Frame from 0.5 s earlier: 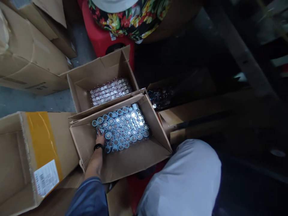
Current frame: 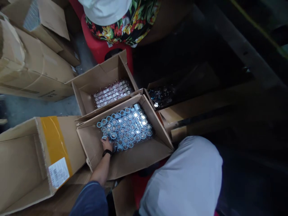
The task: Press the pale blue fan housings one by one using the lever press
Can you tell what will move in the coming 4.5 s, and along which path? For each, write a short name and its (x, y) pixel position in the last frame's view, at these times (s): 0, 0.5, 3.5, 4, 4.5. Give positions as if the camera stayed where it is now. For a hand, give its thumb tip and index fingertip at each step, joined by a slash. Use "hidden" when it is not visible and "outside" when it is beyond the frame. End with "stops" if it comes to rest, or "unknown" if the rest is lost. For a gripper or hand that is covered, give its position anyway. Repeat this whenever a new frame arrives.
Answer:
handful of pale blue fan housings: (109, 137) (170, 154) hidden hidden hidden
handful of pale blue fan housings: hidden hidden (114, 128) (120, 137) hidden
left hand: (112, 142)/(108, 138) (164, 152)/(160, 140) (118, 128)/(111, 127) (124, 135)/(114, 133) unknown

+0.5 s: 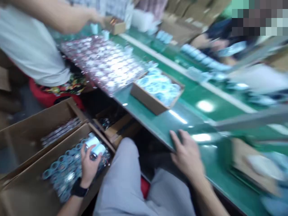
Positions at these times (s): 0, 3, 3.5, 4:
handful of pale blue fan housings: (94, 148) hidden hidden (221, 118)
handful of pale blue fan housings: hidden (71, 166) (73, 164) (249, 150)
left hand: (100, 154)/(97, 147) (77, 164)/(68, 166) (77, 160)/(66, 163) (241, 163)/(245, 139)

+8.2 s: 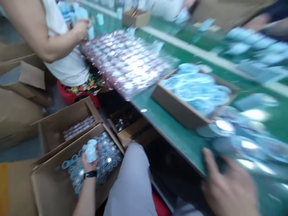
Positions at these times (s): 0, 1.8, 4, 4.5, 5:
handful of pale blue fan housings: (91, 151) (280, 156) hidden hidden hidden
handful of pale blue fan housings: hidden hidden (89, 145) (94, 152) (125, 188)
left hand: (86, 148)/(92, 143) outside (93, 145)/(85, 145) (94, 145)/(96, 148) (120, 176)/(128, 178)
right hand: (205, 172)/(200, 150) (262, 107)/(253, 99) unknown

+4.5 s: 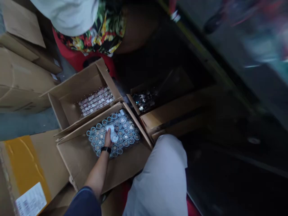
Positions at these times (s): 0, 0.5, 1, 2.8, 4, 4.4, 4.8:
handful of pale blue fan housings: (112, 134) outside hidden hidden hidden hidden hidden
clear plastic divider tray: hidden hidden hidden (112, 139) (112, 139) (112, 139) (113, 133)
left hand: (111, 126)/(113, 128) outside/(175, 212) unknown

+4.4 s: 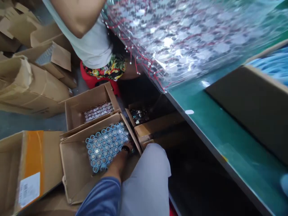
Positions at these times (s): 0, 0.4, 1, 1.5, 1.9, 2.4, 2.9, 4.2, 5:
clear plastic divider tray: (108, 147) (111, 143) (97, 166) (89, 133) (83, 153) (98, 147) (97, 147) (3, 94) hidden
left hand: (136, 144)/(135, 142) (130, 152)/(131, 155) outside unknown

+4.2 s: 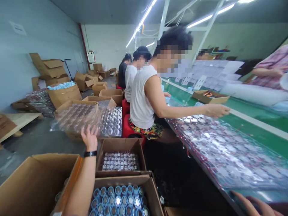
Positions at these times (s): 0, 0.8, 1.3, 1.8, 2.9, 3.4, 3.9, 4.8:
left hand: (89, 126)/(84, 125) (119, 157)/(121, 156) outside unknown

